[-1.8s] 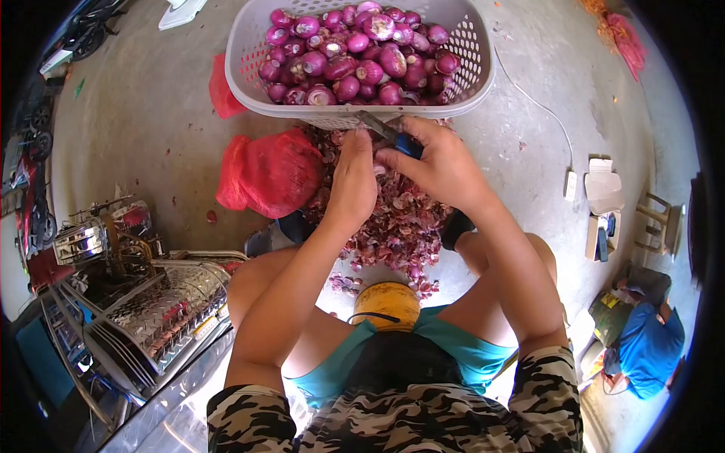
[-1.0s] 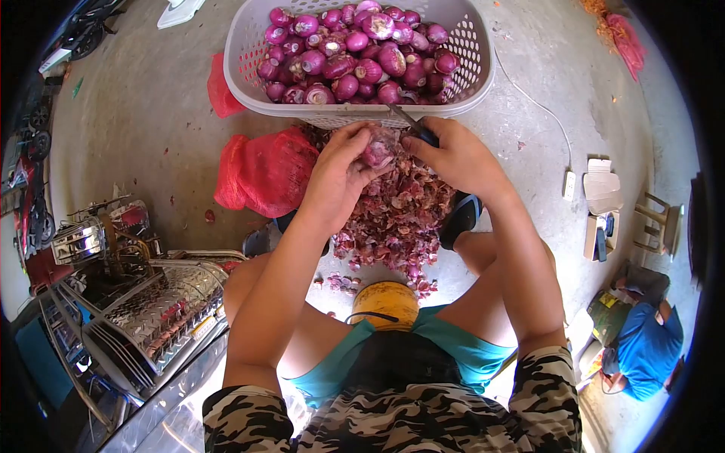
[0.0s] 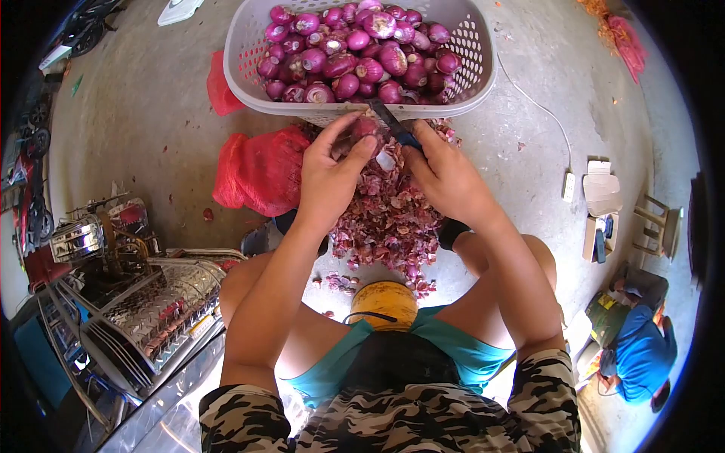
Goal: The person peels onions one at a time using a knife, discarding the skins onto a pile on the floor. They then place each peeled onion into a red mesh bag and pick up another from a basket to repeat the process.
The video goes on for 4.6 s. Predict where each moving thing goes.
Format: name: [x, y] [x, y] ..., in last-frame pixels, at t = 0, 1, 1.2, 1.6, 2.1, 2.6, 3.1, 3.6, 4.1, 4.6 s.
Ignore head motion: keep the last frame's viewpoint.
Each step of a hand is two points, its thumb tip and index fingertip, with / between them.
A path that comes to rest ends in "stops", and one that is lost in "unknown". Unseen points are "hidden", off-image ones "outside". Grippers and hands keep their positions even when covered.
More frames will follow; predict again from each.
blue-handled knife: [399, 131] [393, 145] [392, 146] [393, 142] [407, 127] [384, 143] [380, 154] [384, 158] [382, 160] [392, 148]
pinkish red onion: [362, 133] [351, 130] [351, 131] [347, 131] [353, 117] [352, 122] [357, 142] [359, 147] [356, 141] [354, 136]
left hand: [371, 141]/[362, 115] [358, 141]/[345, 114] [359, 146]/[342, 115] [359, 145]/[346, 115] [340, 124]/[339, 99] [348, 123]/[353, 106] [353, 143]/[360, 129] [358, 147]/[362, 133] [355, 141]/[358, 124] [342, 142]/[346, 120]
right hand: [409, 154]/[414, 136] [404, 161]/[410, 149] [405, 159]/[410, 150] [402, 159]/[411, 147] [409, 146]/[416, 131] [386, 166]/[400, 152] [383, 174]/[396, 164] [384, 173]/[396, 163] [386, 180]/[397, 172] [392, 162]/[400, 156]

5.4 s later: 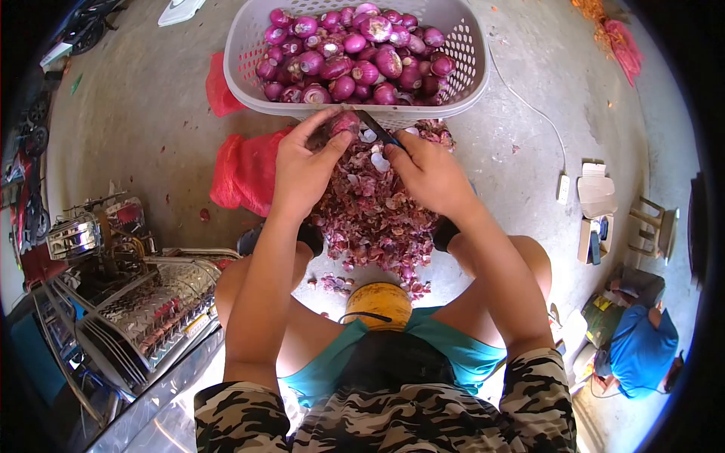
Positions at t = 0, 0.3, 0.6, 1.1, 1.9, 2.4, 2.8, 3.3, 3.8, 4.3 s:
blue-handled knife: [386, 137] [382, 136] [374, 144] [377, 149] [378, 146] [380, 148] [380, 143] [378, 147] [411, 116] [412, 119]
pinkish red onion: [341, 128] [339, 131] [336, 123] [344, 124] [345, 118] [345, 117] [343, 115] [340, 116] [376, 137] [375, 142]
left hand: [348, 133]/[339, 109] [350, 138]/[341, 108] [346, 128]/[337, 107] [333, 124]/[334, 109] [335, 121]/[339, 102] [329, 123]/[337, 100] [332, 120]/[337, 96] [323, 122]/[327, 102] [360, 141]/[358, 128] [356, 133]/[358, 124]
right hand: [392, 149]/[401, 154] [391, 146]/[400, 150] [382, 157]/[391, 158] [382, 161]/[394, 162] [384, 158]/[386, 167] [387, 160]/[375, 166] [383, 157]/[388, 160] [382, 158]/[394, 159] [390, 134]/[389, 125] [385, 147]/[386, 126]

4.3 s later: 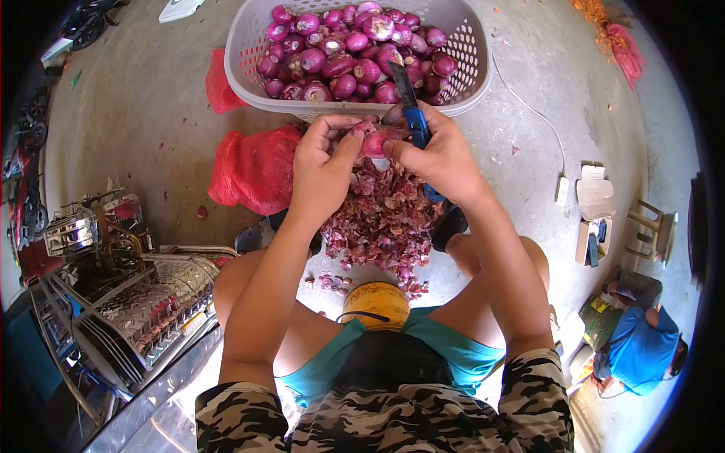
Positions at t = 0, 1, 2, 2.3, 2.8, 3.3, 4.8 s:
blue-handled knife: [415, 118] [415, 120] [409, 124] [422, 118] [423, 118] [425, 116] [431, 115]
pinkish red onion: [377, 140] [370, 142] [373, 140] [378, 130] [379, 127] [380, 132] [389, 119]
left hand: [358, 131]/[360, 121] [342, 125]/[352, 117] [348, 119]/[345, 116] [343, 117]/[347, 108] [352, 131]/[354, 122] [350, 128]/[357, 116] [367, 134]/[359, 128]
right hand: [387, 145]/[388, 124] [382, 152]/[386, 124] [372, 154]/[385, 125] [382, 141]/[392, 112] [382, 140]/[395, 111] [386, 140]/[394, 112] [390, 127]/[402, 111]

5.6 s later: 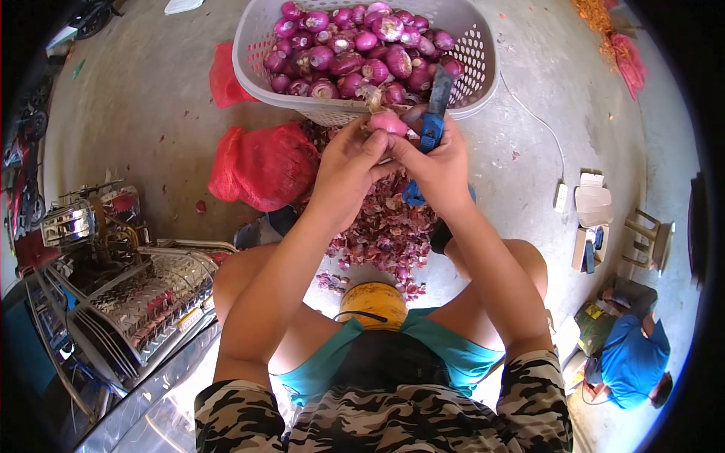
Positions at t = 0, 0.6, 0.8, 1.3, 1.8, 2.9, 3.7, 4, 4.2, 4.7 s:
blue-handled knife: [433, 125] [386, 141] [387, 141] [381, 140] [379, 143] [417, 128] [408, 130] [423, 122] [429, 117] [409, 143]
pinkish red onion: [387, 125] [360, 125] [360, 125] [353, 123] [357, 131] [362, 139] [360, 138] [364, 142] [360, 136] [342, 122]
left hand: [379, 135]/[387, 116] [350, 121]/[351, 102] [357, 122]/[355, 103] [355, 124]/[356, 101] [349, 123]/[356, 104] [344, 127]/[363, 119] [367, 151]/[351, 120] [365, 152]/[360, 122] [347, 135]/[358, 117] [323, 123]/[336, 102]
right hand: [393, 136]/[405, 115] [392, 158]/[400, 142] [390, 159]/[398, 139] [382, 158]/[391, 141] [380, 160]/[388, 144] [392, 137]/[395, 121] [391, 138]/[407, 138] [403, 130]/[416, 127] [410, 128]/[423, 123] [403, 162]/[411, 148]

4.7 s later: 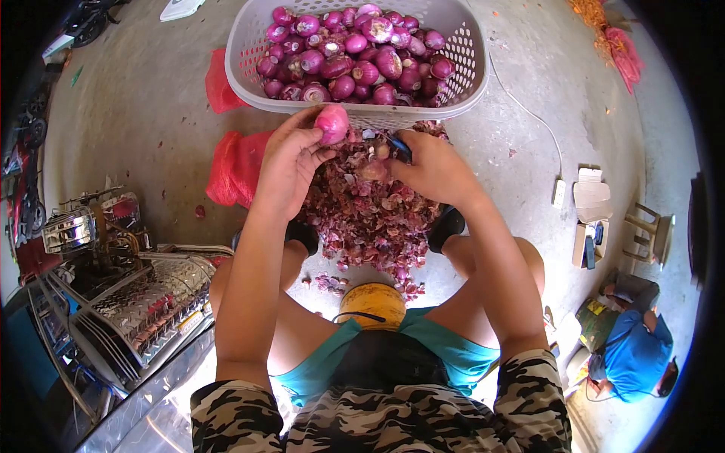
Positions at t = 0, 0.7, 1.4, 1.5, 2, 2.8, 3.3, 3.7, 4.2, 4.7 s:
blue-handled knife: [398, 143] [378, 153] [387, 141] [388, 141] [381, 154] [378, 159] [370, 170] [366, 166] [366, 171] [367, 175]
pinkish red onion: [331, 125] [345, 134] [338, 135] [328, 125] [420, 54] stops
red mesh bag: [236, 168] [236, 168] [236, 168] [236, 168] [236, 168] [236, 168] [255, 159] [259, 162] [269, 163] [270, 158]
left hand: [311, 127]/[325, 105] [338, 135]/[335, 113] [340, 140]/[331, 117] [328, 122]/[318, 105] [314, 142]/[310, 113] [211, 178]/[179, 193] [251, 181]/[242, 179] [258, 185]/[256, 182] [291, 186]/[292, 184] [298, 169]/[295, 163]
right hand: [392, 162]/[401, 148] [377, 165]/[386, 149] [384, 154]/[393, 147] [385, 154]/[394, 145] [377, 163]/[388, 152] [373, 170]/[386, 156] [370, 183]/[379, 167] [368, 180]/[376, 166] [368, 185]/[377, 168] [374, 187]/[382, 170]

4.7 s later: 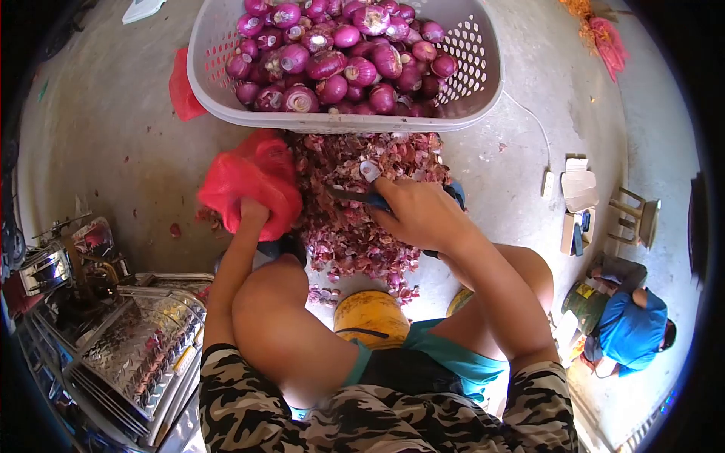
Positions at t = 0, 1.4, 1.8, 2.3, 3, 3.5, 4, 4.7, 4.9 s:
blue-handled knife: [372, 199] [380, 207] [379, 203] [396, 193] [373, 200] [382, 195] [433, 166] [405, 190] [403, 190]
dark purple onion: hidden hidden [210, 221] [328, 182] [334, 185] [367, 195] [391, 182] [378, 166] [369, 164]
red mesh bag: [252, 185] [249, 198] [264, 243] stops
left hand: [279, 180]/[274, 173] [245, 205]/[238, 198] [216, 219]/[200, 201] [316, 174]/[320, 145] [337, 169]/[321, 168] [376, 190]/[363, 179] [385, 178]/[376, 164] [392, 173]/[371, 138] [394, 173]/[363, 139]
right hand: [381, 214]/[388, 193] [388, 220]/[394, 198] [387, 217]/[394, 198] [392, 204]/[406, 193] [373, 213]/[383, 205] [381, 207]/[388, 204] [420, 178]/[418, 178] [407, 206]/[416, 196] [403, 206]/[414, 197]

